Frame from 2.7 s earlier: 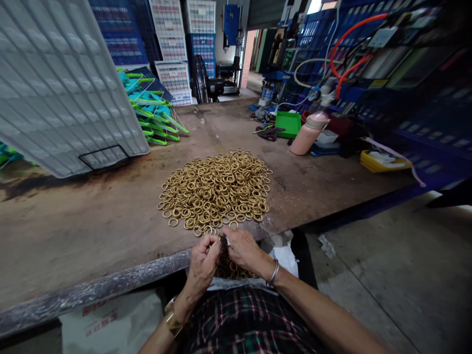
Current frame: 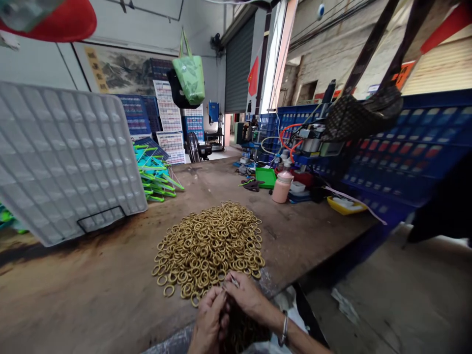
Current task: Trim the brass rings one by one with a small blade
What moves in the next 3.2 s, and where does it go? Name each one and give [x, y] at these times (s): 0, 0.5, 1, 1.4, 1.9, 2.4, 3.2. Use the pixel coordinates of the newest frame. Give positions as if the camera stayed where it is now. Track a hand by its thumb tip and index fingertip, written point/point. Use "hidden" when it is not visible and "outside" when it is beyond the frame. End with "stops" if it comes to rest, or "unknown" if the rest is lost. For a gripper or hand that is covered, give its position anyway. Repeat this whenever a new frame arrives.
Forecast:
small metal blade: [235, 282] [229, 291] [235, 286] [239, 298] [237, 303] [243, 307] [253, 315]
brass ring: [223, 288] [218, 301] [225, 291] [228, 291] [229, 292] hidden hidden
left hand: [225, 287]/[226, 302] [219, 300]/[221, 310] [225, 292]/[225, 305] [226, 291]/[226, 304] [229, 296]/[228, 310] [251, 340]/outside [244, 332]/[243, 330]
right hand: [225, 281]/[227, 291] [219, 293]/[222, 300] [224, 285]/[225, 294] [236, 301]/[230, 301] [241, 307]/[230, 301] unknown

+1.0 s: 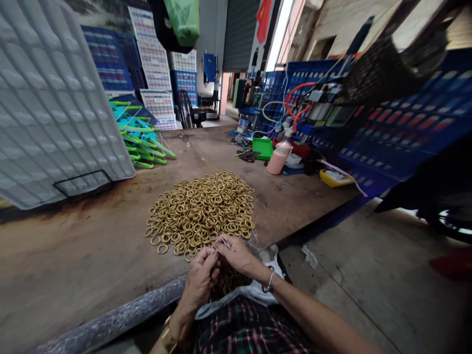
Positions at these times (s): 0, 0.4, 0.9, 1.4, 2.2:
small metal blade: [226, 245] [228, 254] [227, 258] [232, 261] [240, 266]
left hand: [217, 250]/[216, 260] [218, 249]/[217, 259] [220, 253]/[219, 263] [238, 285]/[234, 296] [232, 279]/[230, 276]
right hand: [215, 245]/[217, 251] [226, 256]/[221, 257] [231, 261]/[221, 256] unknown

